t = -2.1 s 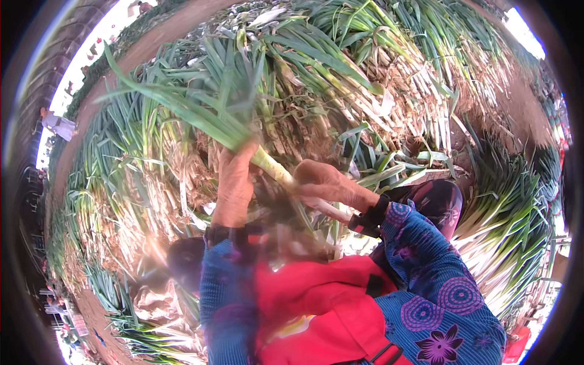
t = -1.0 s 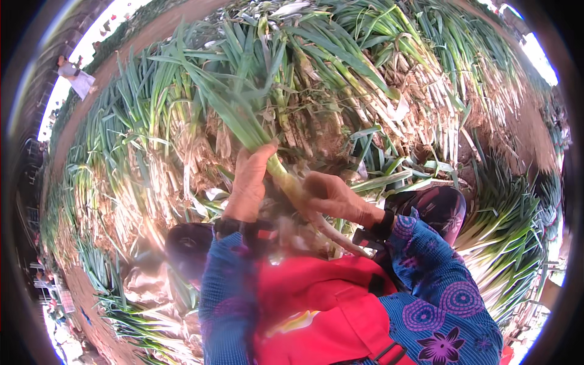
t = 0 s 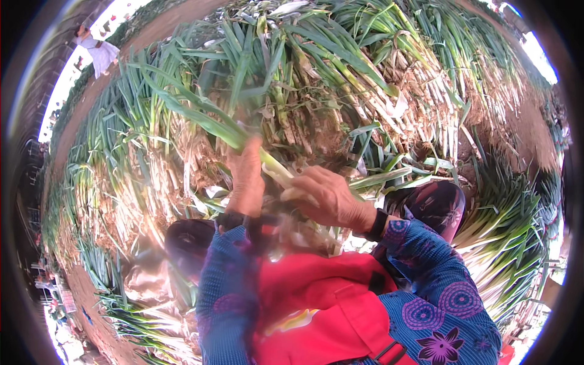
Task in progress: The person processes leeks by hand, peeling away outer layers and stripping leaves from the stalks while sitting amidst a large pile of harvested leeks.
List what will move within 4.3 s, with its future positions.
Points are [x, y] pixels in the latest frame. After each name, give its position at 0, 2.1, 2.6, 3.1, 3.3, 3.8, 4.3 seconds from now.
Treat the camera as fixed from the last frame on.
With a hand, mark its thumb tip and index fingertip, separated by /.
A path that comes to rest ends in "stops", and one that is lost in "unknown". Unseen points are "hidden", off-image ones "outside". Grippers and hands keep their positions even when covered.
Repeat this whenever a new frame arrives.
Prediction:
leek with long white stalk and thin green leaves: [266, 162] [165, 193] [190, 180] [144, 174] [106, 205] [107, 302] hidden
left hand: [256, 135]/[248, 127] [122, 172]/[133, 176] [157, 159]/[168, 163] [187, 196]/[191, 179] [138, 216]/[142, 207] [107, 296]/[110, 307] [141, 206]/[139, 195]
right hand: [302, 202]/[295, 182] [369, 181]/[361, 165] [301, 226]/[297, 201] [256, 225]/[257, 241] [222, 233]/[230, 246] [288, 162]/[280, 156] [307, 161]/[304, 166]

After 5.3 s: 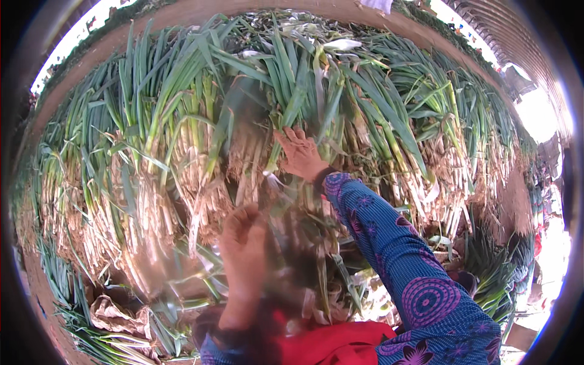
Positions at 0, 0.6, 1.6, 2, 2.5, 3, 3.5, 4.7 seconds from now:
thick leek with broad fanned green leaves: hidden hidden [334, 160] [322, 165] [319, 169] [349, 202] [412, 246] [377, 257]
left hand: [257, 221]/[254, 209] [260, 220]/[258, 209] [292, 222]/[292, 210] [284, 227]/[283, 217] [293, 224]/[294, 215] [295, 220]/[296, 212] [355, 251]/[352, 244] [365, 239]/[361, 221]
right hand: [284, 160]/[277, 130] [304, 200]/[298, 176] [333, 196]/[329, 193] [320, 176]/[322, 170] [326, 199]/[314, 188] [348, 220]/[339, 225] [411, 287]/[408, 286] [378, 297]/[380, 282]

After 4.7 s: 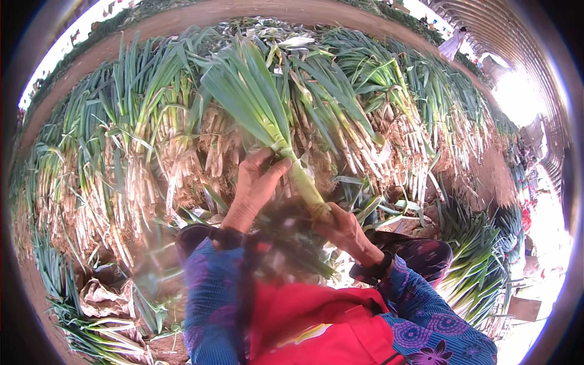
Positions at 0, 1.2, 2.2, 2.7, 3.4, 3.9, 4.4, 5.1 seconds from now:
thick leek with broad fanned green leaves: [294, 166] [275, 159] [206, 178] [225, 176] [233, 182] [251, 183] [257, 186] [263, 194]
left hand: [288, 161]/[286, 150] [256, 139]/[257, 142] [167, 147]/[176, 155] [186, 138]/[213, 141] [202, 141]/[214, 135] [251, 152]/[250, 139] [252, 153]/[252, 142] [263, 165]/[266, 149]
right hand: [317, 224]/[319, 212] [300, 210]/[296, 200] [347, 166]/[346, 172] [312, 206]/[309, 199] [264, 203]/[256, 199] [261, 169]/[254, 169] [271, 170]/[265, 176] [269, 177]/[259, 182]

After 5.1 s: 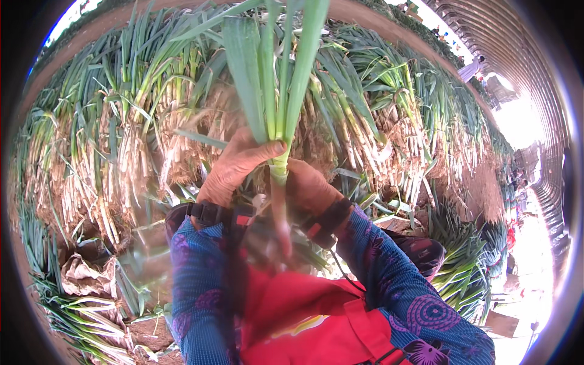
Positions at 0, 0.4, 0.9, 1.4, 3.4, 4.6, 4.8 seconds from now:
thick leek with broad fanned green leaves: [278, 173] [284, 186] [290, 188] [293, 180] [215, 148] [222, 144] [225, 144]
left hand: [283, 142]/[285, 127] [293, 158]/[298, 145] [302, 154]/[308, 147] [303, 136]/[312, 130] [162, 124]/[166, 133] [169, 124]/[176, 129] [175, 121]/[182, 127]
right hand: [280, 158]/[268, 162] [274, 181]/[265, 180] [273, 202]/[263, 197] [276, 223]/[267, 221] [350, 194]/[345, 188] [285, 174]/[270, 171] [271, 163]/[253, 155]

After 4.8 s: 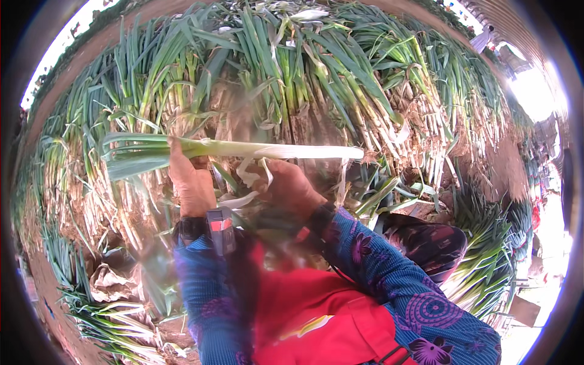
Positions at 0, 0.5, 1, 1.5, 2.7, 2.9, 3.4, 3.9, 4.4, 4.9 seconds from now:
thick leek with broad fanned green leaves: [224, 149] [221, 148] [207, 165] [212, 167] [242, 186] [249, 188] [243, 182] [237, 176] [219, 172] [224, 171]
left hand: [169, 135]/[178, 139] [164, 137]/[170, 142] [149, 151]/[157, 151] [170, 148]/[175, 144] [211, 135]/[225, 134] [215, 133]/[226, 131] [219, 132]/[229, 134] [208, 128]/[220, 128] [175, 126]/[206, 121] [206, 128]/[215, 136]
right hand: [271, 163]/[253, 157] [287, 186]/[279, 184] [383, 196]/[384, 195] [354, 182]/[352, 175] [250, 191]/[251, 178] [264, 192]/[271, 179] [337, 214]/[347, 205] [384, 181]/[381, 171] [279, 243]/[269, 238] [277, 217]/[270, 207]

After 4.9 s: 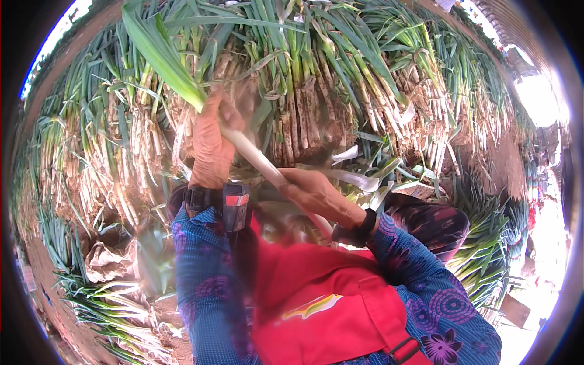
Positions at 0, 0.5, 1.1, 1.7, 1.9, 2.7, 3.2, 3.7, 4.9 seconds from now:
thick leek with broad fanned green leaves: [230, 132] [234, 136] [239, 137] [236, 128] [235, 134] [206, 135] [198, 139] [192, 145] [208, 141]
left hand: [214, 87]/[222, 97] [222, 87]/[230, 96] [227, 86]/[240, 96] [223, 84]/[254, 88] [211, 86]/[251, 85] [152, 96]/[181, 87] [154, 103]/[166, 109] [154, 115]/[158, 122] [171, 95]/[183, 101]
right hand: [283, 183]/[275, 173] [292, 189]/[280, 182] [290, 193]/[280, 189] [291, 202]/[284, 204] [297, 201]/[289, 200] [364, 167]/[363, 166] [356, 166]/[341, 163] [378, 185]/[369, 180] [324, 218]/[316, 215]

